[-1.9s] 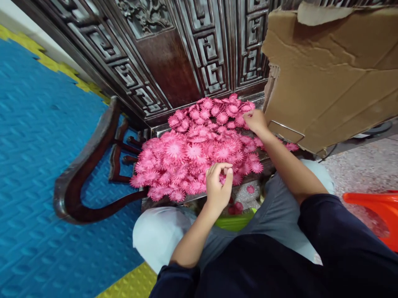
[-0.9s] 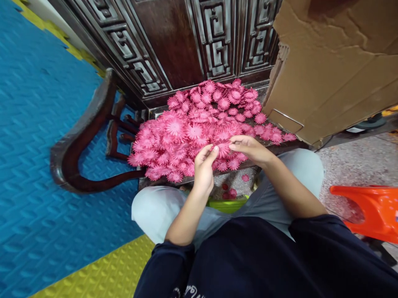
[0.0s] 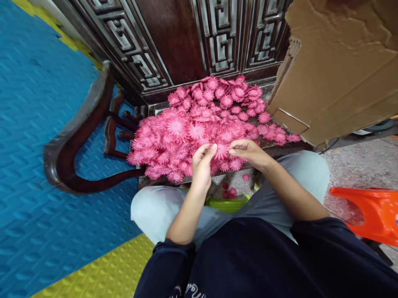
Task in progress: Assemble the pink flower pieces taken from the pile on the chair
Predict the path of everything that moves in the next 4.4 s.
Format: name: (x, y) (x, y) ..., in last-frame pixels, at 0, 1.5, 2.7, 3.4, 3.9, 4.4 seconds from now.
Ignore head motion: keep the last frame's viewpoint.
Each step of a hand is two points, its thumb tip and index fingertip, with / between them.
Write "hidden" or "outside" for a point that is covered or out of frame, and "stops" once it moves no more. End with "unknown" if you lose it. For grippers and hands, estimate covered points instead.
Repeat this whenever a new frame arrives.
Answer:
pink flower piece: (222, 151) (221, 149) (230, 153) (228, 149) (228, 147) (226, 150)
left hand: (217, 145)/(214, 148) (216, 146)/(206, 140) (232, 156)/(230, 155) (227, 150)/(227, 149) (229, 150)/(227, 147) (223, 149)/(225, 152)

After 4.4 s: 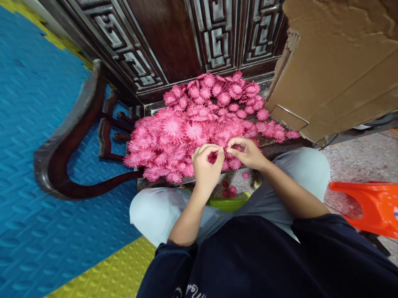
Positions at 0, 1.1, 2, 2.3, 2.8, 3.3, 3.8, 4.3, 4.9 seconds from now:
left hand: (221, 149)/(224, 152) (222, 149)/(223, 148) (223, 149)/(225, 151) (224, 151)/(226, 152) (227, 151)/(227, 148) (227, 149)/(227, 151) (231, 153)/(227, 151) (224, 151)/(226, 153) (226, 152)/(224, 152)

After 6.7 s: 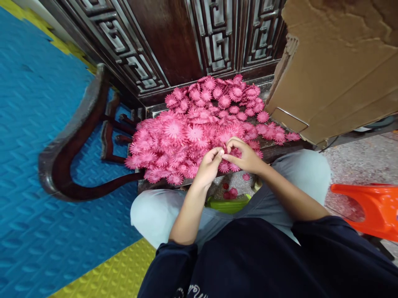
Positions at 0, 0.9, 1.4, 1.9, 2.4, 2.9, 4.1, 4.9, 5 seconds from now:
left hand: (228, 150)/(225, 155) (226, 147)/(224, 153) (225, 147)/(225, 152) (224, 150)/(224, 148) (227, 151)/(225, 150) (229, 152)/(224, 151) (218, 149)/(220, 150) (209, 149)/(211, 156) (207, 149)/(209, 156)
right hand: (222, 157)/(229, 155) (222, 154)/(223, 150) (223, 152)/(222, 149) (227, 151)/(227, 147) (229, 151)/(230, 148) (230, 151)/(231, 148) (229, 147)/(229, 146) (233, 146)/(234, 148) (233, 147)/(235, 149)

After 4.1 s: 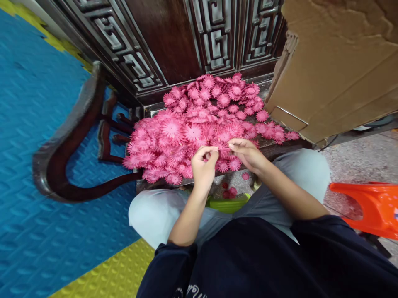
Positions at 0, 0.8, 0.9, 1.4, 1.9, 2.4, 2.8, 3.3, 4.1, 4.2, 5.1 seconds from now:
left hand: (216, 149)/(219, 150) (207, 149)/(209, 156) (205, 148)/(207, 156) (215, 146)/(217, 150) (213, 146)/(216, 150) (227, 150)/(222, 149) (219, 152)/(220, 152) (218, 151)/(217, 145) (221, 150)/(220, 150) (221, 150)/(221, 154) (216, 152)/(217, 151)
right hand: (228, 147)/(228, 146) (231, 146)/(233, 148) (231, 147)/(234, 149) (221, 155)/(221, 147) (228, 144)/(229, 148) (228, 144)/(232, 151) (224, 152)/(225, 148) (229, 151)/(226, 151) (229, 155)/(227, 154) (229, 156)/(228, 156) (220, 159)/(224, 153)

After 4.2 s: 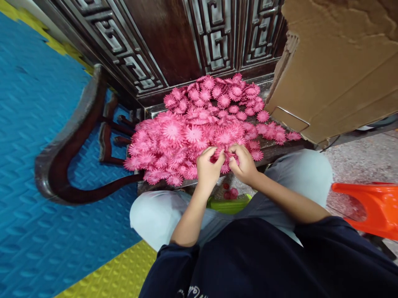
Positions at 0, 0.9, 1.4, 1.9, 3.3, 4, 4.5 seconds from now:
pink flower piece: (226, 153) (221, 155) (223, 152) (223, 148) (209, 152) (216, 151) (221, 152)
pink flower piece: hidden hidden hidden (232, 145) (243, 142) (234, 167) hidden
left hand: (222, 151)/(222, 156) (217, 153)/(218, 153) (216, 150)/(216, 153) (218, 150)/(217, 158) (211, 152)/(208, 157) (208, 153)/(214, 155) (212, 155)/(219, 156)
right hand: (230, 158)/(229, 157) (221, 161)/(225, 155) (227, 149)/(228, 151) (229, 142)/(232, 143) (245, 139)/(246, 138) (236, 169)/(227, 173) (223, 158)/(224, 160)

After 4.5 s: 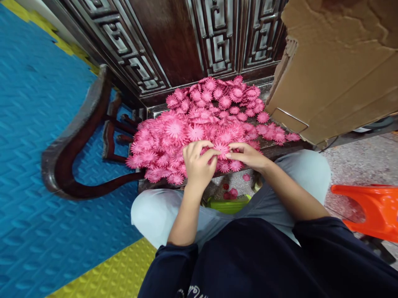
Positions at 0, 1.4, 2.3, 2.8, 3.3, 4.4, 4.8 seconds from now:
left hand: (213, 153)/(220, 154) (228, 153)/(228, 153) (232, 153)/(228, 152) (224, 150)/(225, 152) (224, 152)/(223, 158) (218, 147)/(217, 143) (222, 149)/(221, 147)
right hand: (224, 156)/(225, 158) (229, 151)/(231, 153) (229, 151)/(231, 154) (229, 149)/(232, 152) (226, 151)/(230, 153) (227, 151)/(228, 150) (226, 150)/(226, 147)

